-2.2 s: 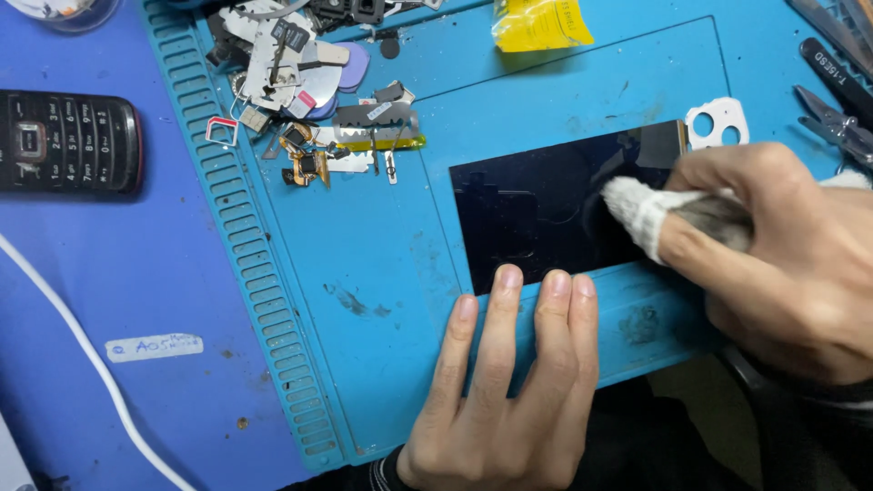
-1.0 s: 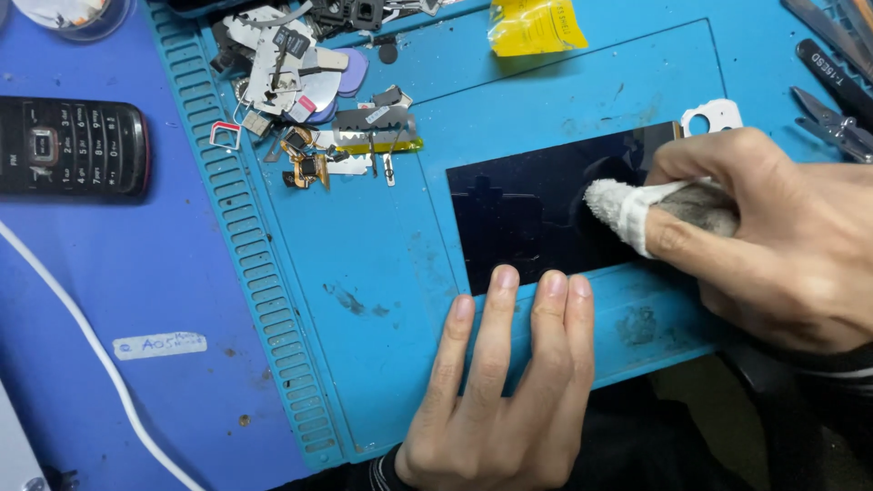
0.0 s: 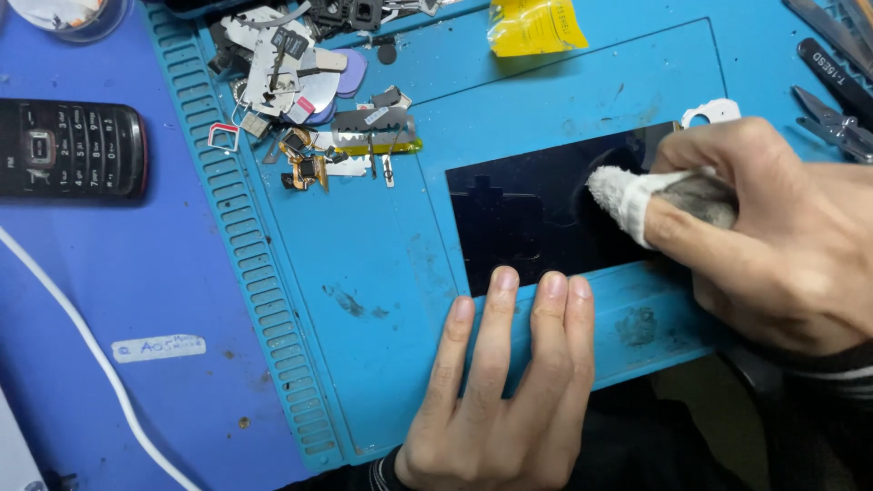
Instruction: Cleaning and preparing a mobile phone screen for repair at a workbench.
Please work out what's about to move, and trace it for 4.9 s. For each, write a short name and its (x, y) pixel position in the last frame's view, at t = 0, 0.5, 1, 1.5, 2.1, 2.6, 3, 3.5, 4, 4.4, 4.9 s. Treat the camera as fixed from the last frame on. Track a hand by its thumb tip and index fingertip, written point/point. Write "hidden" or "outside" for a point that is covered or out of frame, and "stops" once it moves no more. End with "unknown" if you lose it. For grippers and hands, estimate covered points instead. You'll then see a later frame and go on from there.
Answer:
white cleaning cloth: (644, 202) (640, 202) (644, 210) (642, 210) (658, 208) (644, 206) (657, 211) (649, 211) (665, 214) (649, 222) (600, 236)
right hand: (707, 222)/(618, 191) (695, 222)/(609, 186) (700, 235)/(616, 199) (713, 246)/(619, 204) (720, 252)/(655, 219) (708, 242)/(615, 199) (626, 226)/(692, 270) (680, 251)/(631, 216) (646, 237)/(670, 234) (700, 261)/(626, 213) (609, 233)/(590, 219)

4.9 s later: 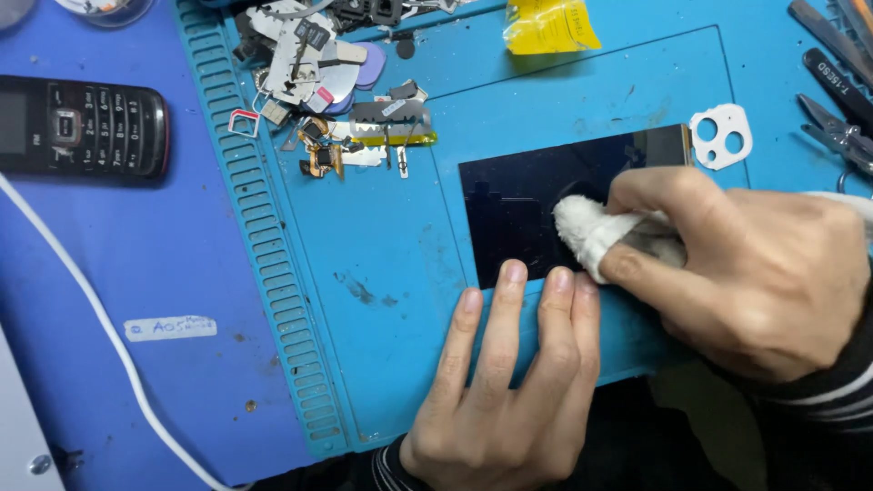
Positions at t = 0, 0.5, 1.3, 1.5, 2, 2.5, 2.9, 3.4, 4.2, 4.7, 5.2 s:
white cleaning cloth: (608, 235) (650, 218) (637, 220) (656, 227) (649, 231) (663, 231) (634, 224) (672, 233) (605, 240) (687, 220) (708, 210)
left hand: (568, 299)/(584, 276) (565, 301)/(576, 273) (550, 294)/(566, 275) (548, 294)/(563, 275) (548, 295)/(564, 277) (549, 298)/(566, 281) (553, 293)/(569, 274) (546, 304)/(568, 287) (560, 329)/(574, 287) (558, 317)/(581, 291) (560, 323)/(581, 291)
right hand: (617, 232)/(599, 218) (646, 254)/(668, 193) (630, 247)/(665, 261) (637, 245)/(674, 260) (633, 249)/(665, 263) (642, 249)/(678, 263) (652, 258)/(648, 191) (678, 274)/(685, 226) (618, 244)/(598, 223) (723, 271)/(681, 225) (756, 259)/(713, 230)

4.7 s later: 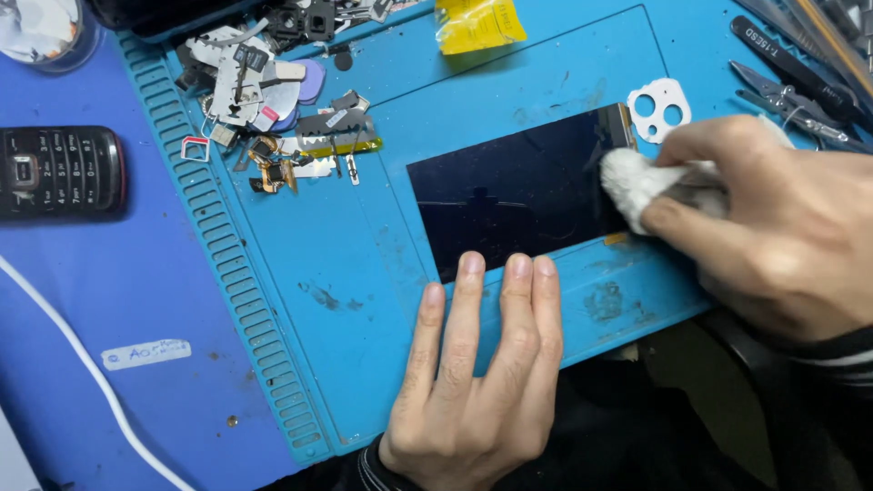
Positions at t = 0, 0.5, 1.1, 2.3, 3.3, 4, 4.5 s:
white cleaning cloth: (649, 185) (667, 173) (618, 203) (656, 235) (626, 245) (620, 192) (663, 196)
right hand: (691, 230)/(643, 191) (719, 214)/(674, 192) (633, 197)/(600, 182) (691, 260)/(652, 240) (657, 268)/(623, 236) (638, 208)/(612, 187) (723, 233)/(639, 205)

